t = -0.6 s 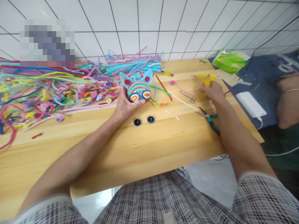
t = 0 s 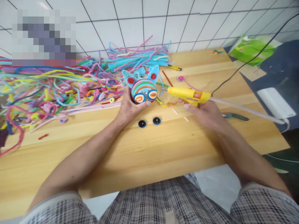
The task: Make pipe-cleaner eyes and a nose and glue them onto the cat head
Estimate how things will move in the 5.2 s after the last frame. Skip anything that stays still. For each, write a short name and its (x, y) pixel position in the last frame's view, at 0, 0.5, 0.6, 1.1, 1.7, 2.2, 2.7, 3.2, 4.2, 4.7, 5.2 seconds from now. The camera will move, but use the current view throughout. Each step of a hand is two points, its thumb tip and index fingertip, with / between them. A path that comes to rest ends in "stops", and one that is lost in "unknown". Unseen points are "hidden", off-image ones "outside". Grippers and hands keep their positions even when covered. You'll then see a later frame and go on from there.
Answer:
yellow hot glue gun: (189, 95) (176, 100) (177, 99) (174, 99) (175, 99) (175, 100) (175, 100) (176, 99) (200, 81) (223, 77) (221, 80)
right hand: (179, 105)/(179, 103) (173, 110)/(173, 110) (173, 109)/(173, 109) (170, 109)/(169, 108) (170, 109)/(168, 107) (170, 109)/(168, 108) (171, 109)/(169, 108) (172, 109)/(169, 106) (190, 90)/(189, 91) (215, 85)/(216, 84) (194, 117)/(195, 116)

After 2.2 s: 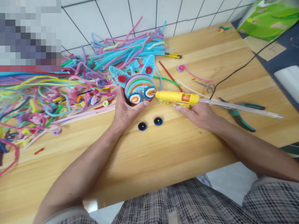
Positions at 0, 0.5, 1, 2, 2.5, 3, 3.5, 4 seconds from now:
yellow hot glue gun: (178, 98) (179, 98) (180, 97) (209, 70) (235, 60) (236, 64) stops
short cream pipe-cleaner piece: (192, 116) (192, 116) (192, 116) (192, 116) (192, 116) (192, 116) (184, 104) (155, 93)
right hand: (173, 107)/(170, 105) (174, 107)/(171, 105) (175, 106)/(171, 103) (195, 82)/(194, 83) (224, 71)/(224, 70) (201, 113)/(202, 112) (184, 105)/(187, 107) (151, 90)/(158, 90)

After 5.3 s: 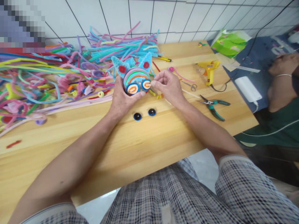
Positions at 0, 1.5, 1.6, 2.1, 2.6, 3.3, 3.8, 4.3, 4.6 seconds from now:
right hand: (148, 81)/(154, 81) (149, 99)/(144, 86) (149, 98)/(144, 85) (148, 99)/(142, 85) (146, 101)/(143, 84) (145, 100)/(139, 84) (146, 98)/(142, 82) (145, 101)/(142, 84) (145, 101)/(141, 84)

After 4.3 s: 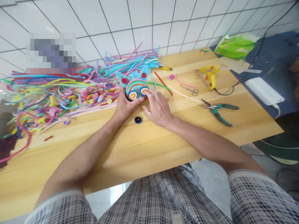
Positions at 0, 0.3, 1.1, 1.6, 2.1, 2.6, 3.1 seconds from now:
left hand: (144, 98)/(131, 88) (144, 99)/(131, 88) (144, 99)/(132, 84) (144, 98)/(131, 86) (132, 94)/(126, 79) (127, 90)/(123, 81) (122, 89)/(120, 84)
right hand: (145, 105)/(142, 91) (145, 105)/(141, 91) (146, 105)/(141, 91) (145, 101)/(140, 92) (182, 82)/(175, 80) (205, 121)/(204, 120) (177, 111)/(178, 113)

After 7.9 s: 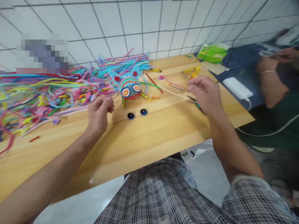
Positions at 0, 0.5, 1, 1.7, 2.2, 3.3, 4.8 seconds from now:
yellow hot glue gun: (193, 72) (193, 72) (193, 73) (158, 67) (130, 95) (125, 97) (127, 97)
left hand: (114, 96)/(111, 105) (117, 97)/(116, 98) (126, 101)/(115, 92) (139, 96)/(125, 80) unknown
right hand: (188, 86)/(188, 84) (205, 106)/(210, 97) (195, 82)/(201, 78) (166, 83)/(166, 75) (154, 102)/(148, 97) (152, 108)/(145, 102) (152, 105)/(150, 103)

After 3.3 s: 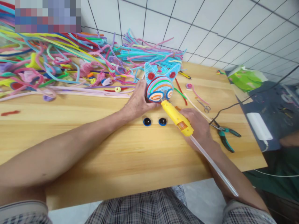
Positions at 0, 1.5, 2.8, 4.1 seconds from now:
right hand: (178, 123)/(174, 115) (177, 119)/(177, 117) (178, 119)/(177, 117) (178, 122)/(179, 122)

